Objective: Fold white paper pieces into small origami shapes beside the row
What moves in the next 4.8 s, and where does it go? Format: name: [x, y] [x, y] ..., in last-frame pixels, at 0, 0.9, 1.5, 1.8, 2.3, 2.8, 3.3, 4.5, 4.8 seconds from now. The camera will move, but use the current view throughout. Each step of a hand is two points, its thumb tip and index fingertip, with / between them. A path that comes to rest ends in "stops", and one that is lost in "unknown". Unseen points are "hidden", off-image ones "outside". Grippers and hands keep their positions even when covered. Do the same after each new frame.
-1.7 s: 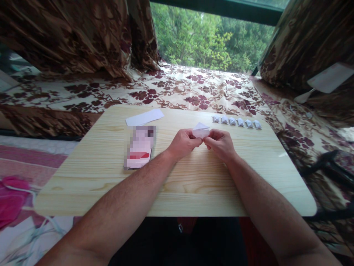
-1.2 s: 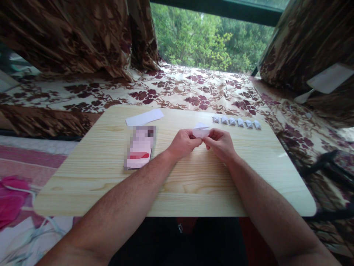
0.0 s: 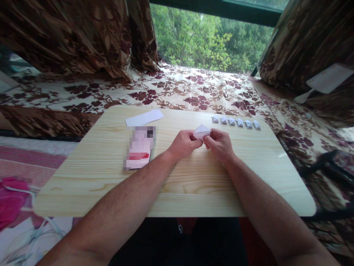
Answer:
white folded paper piece: [202, 132] [204, 138] [203, 141] [200, 141] [198, 140] [197, 142] [197, 143] [203, 145] [203, 146]
left hand: [203, 142]/[202, 146] [205, 145]/[201, 148] [205, 134]/[199, 139] [202, 134]/[198, 138] [201, 133]/[197, 136] [201, 136]/[199, 134] [201, 137]/[199, 133] [205, 140]/[201, 135] [204, 138]/[201, 136]
right hand: [205, 138]/[208, 142] [206, 132]/[207, 136] [204, 133]/[206, 139] [205, 134]/[206, 141] [203, 138]/[202, 132] [203, 140]/[202, 139] [202, 143]/[203, 142] [202, 137]/[204, 136] [202, 137]/[204, 136]

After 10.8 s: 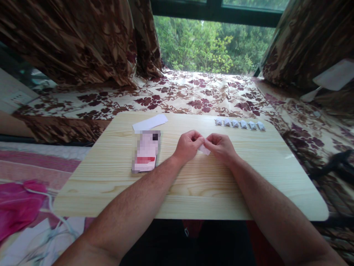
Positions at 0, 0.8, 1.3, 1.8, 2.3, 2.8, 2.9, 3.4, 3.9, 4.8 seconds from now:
white folded paper piece: [204, 149] [203, 147] [204, 142] [208, 138] [207, 139] [207, 139] [206, 137] [201, 129] [202, 133] [200, 134]
left hand: [204, 139]/[202, 142] [205, 138]/[203, 141] [203, 135]/[200, 138] [204, 139]/[203, 136] [206, 139]/[204, 143] [206, 140]/[204, 143] [206, 139]/[203, 142] [201, 132]/[196, 136] [206, 137]/[203, 139] [205, 139]/[204, 140]
right hand: [203, 141]/[206, 146] [204, 142]/[206, 147] [204, 142]/[206, 143] [208, 137]/[210, 133] [208, 137]/[209, 131] [208, 138]/[208, 127] [208, 137]/[209, 126] [206, 138]/[209, 139] [205, 138]/[208, 139] [209, 139]/[206, 140]

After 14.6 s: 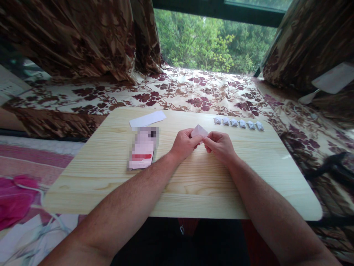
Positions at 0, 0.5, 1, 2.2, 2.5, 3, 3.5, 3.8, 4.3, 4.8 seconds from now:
left hand: [203, 138]/[199, 142] [203, 137]/[200, 142] [203, 136]/[200, 141] [204, 137]/[200, 141] [204, 134]/[200, 140] [203, 136]/[202, 132] [201, 134]/[198, 129] [202, 134]/[197, 128] [201, 134]/[198, 129] [201, 136]/[200, 134]
right hand: [202, 139]/[207, 145] [202, 139]/[207, 144] [202, 140]/[207, 145] [201, 142]/[209, 146] [203, 139]/[209, 142] [205, 136]/[208, 141] [207, 135]/[211, 134] [206, 135]/[209, 135] [203, 140]/[204, 138] [203, 139]/[204, 137]

